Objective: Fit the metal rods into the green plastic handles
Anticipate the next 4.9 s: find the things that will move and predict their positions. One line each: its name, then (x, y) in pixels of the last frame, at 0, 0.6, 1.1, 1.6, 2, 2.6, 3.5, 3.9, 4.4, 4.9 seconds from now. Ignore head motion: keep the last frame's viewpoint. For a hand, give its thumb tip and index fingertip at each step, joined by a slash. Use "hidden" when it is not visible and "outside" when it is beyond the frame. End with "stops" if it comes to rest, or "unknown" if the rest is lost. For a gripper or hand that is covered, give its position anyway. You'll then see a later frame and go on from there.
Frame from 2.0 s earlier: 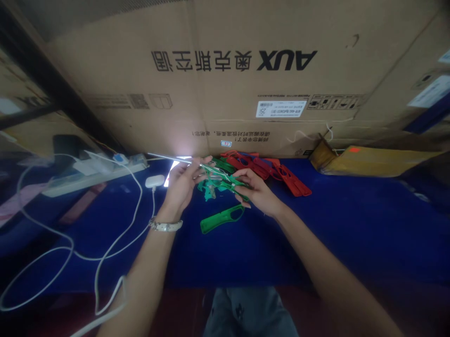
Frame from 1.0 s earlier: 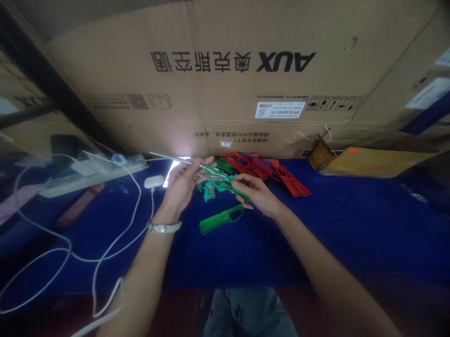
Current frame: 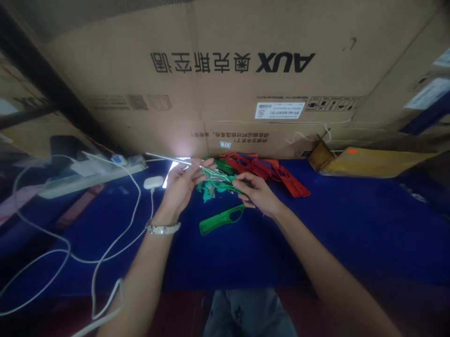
metal rod with attached wires: (179, 161) (180, 161) (183, 162) (182, 161) (182, 162) (181, 161) (181, 162) (181, 163) (181, 164) (194, 166)
green plastic handle shell: (233, 184) (233, 185) (233, 184) (231, 187) (229, 187) (230, 187) (231, 186) (232, 181) (234, 177) (237, 174)
left hand: (203, 160)/(203, 163) (203, 159)/(204, 163) (203, 159)/(204, 164) (204, 159)/(205, 163) (202, 157)/(205, 161) (199, 157)/(203, 161) (198, 157)/(202, 161) (198, 157)/(202, 161) (203, 159)/(202, 168) (230, 179)/(223, 181)
right hand: (231, 182)/(237, 183) (234, 178)/(239, 183) (235, 176)/(240, 183) (231, 181)/(238, 187) (228, 183)/(232, 188) (231, 181)/(234, 186) (231, 183)/(234, 187) (229, 190)/(237, 186) (231, 186)/(242, 183) (235, 184)/(246, 181)

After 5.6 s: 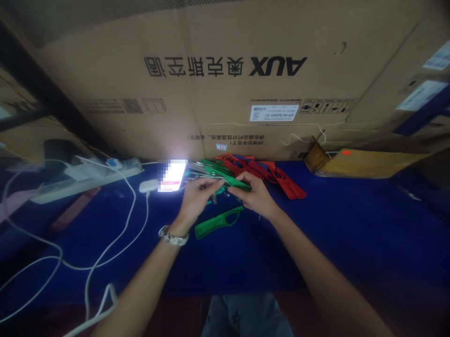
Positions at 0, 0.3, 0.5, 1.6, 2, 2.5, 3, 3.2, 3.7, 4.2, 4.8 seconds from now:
metal rod with attached wires: (190, 171) (189, 171) (188, 171) (190, 171) (188, 171) (189, 172) (189, 172) (189, 172) (189, 171) (186, 169) (179, 164)
left hand: (225, 181)/(222, 183) (224, 181)/(221, 182) (223, 180)/(220, 182) (222, 178)/(217, 182) (219, 176)/(214, 179) (221, 178)/(218, 178) (222, 179)/(219, 179) (223, 180)/(221, 180) (212, 177)/(215, 184) (191, 162)/(194, 170) (196, 166)/(193, 171)
right hand: (226, 188)/(236, 187) (230, 180)/(236, 186) (231, 180)/(234, 188) (233, 183)/(229, 180) (232, 184)/(228, 181) (229, 181)/(230, 182) (226, 183)/(232, 182) (226, 183)/(233, 186) (226, 184)/(236, 187) (226, 186)/(235, 191) (229, 187)/(238, 192)

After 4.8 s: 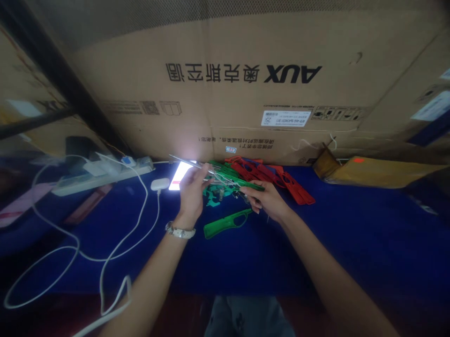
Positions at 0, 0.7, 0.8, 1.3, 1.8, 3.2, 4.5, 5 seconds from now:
left hand: (209, 166)/(205, 172) (215, 169)/(210, 173) (215, 169)/(211, 173) (215, 169)/(210, 174) (217, 169)/(214, 173) (215, 169)/(210, 175) (220, 172)/(218, 175) (221, 173)/(219, 176)
right hand: (240, 189)/(248, 194) (237, 191)/(246, 195) (238, 191)/(246, 195) (237, 191)/(245, 194) (237, 191)/(244, 193) (235, 195)/(241, 183) (237, 189)/(240, 191) (238, 186)/(243, 191)

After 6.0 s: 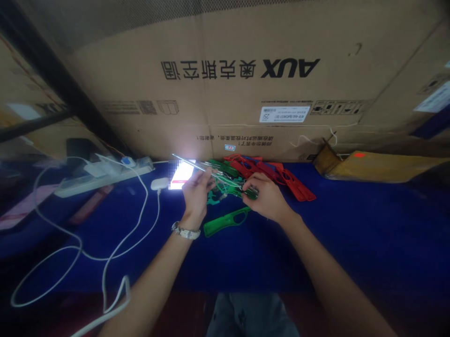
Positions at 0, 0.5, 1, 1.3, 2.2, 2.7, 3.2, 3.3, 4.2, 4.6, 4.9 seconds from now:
right hand: (245, 194)/(244, 193) (238, 192)/(234, 194) (235, 189)/(233, 186) (234, 193)/(242, 178) (232, 196)/(235, 200) (234, 196)/(233, 203) (237, 193)/(237, 198) (233, 195)/(234, 197) (232, 196)/(229, 204) (229, 197)/(233, 206) (230, 196)/(232, 206)

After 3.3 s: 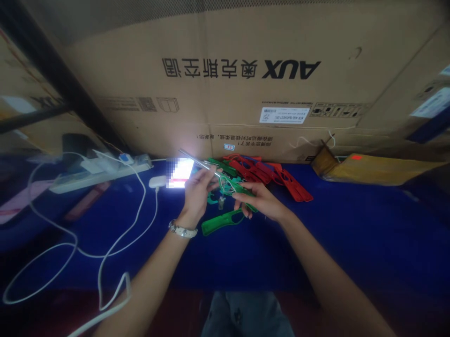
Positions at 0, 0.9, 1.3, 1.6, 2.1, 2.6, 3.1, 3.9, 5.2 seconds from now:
metal rod with attached wires: (198, 161) (198, 160) (199, 160) (199, 160) (195, 161) (195, 160) (198, 160) (196, 159) (190, 167)
green plastic handle shell: (238, 191) (237, 190) (237, 190) (236, 191) (235, 189) (234, 188) (236, 192) (235, 191) (231, 182)
left hand: (218, 168)/(217, 169) (219, 168)/(216, 168) (219, 168)/(217, 169) (219, 168)/(217, 170) (212, 166)/(211, 168) (215, 167)/(215, 169) (217, 168)/(216, 169) (215, 167)/(216, 166) (204, 167)/(205, 169)
right hand: (231, 194)/(232, 196) (230, 195)/(227, 203) (228, 196)/(231, 205) (228, 195)/(230, 205) (230, 198)/(236, 204) (227, 195)/(236, 204) (231, 200)/(233, 209) (229, 196)/(229, 208) (228, 195)/(223, 191)

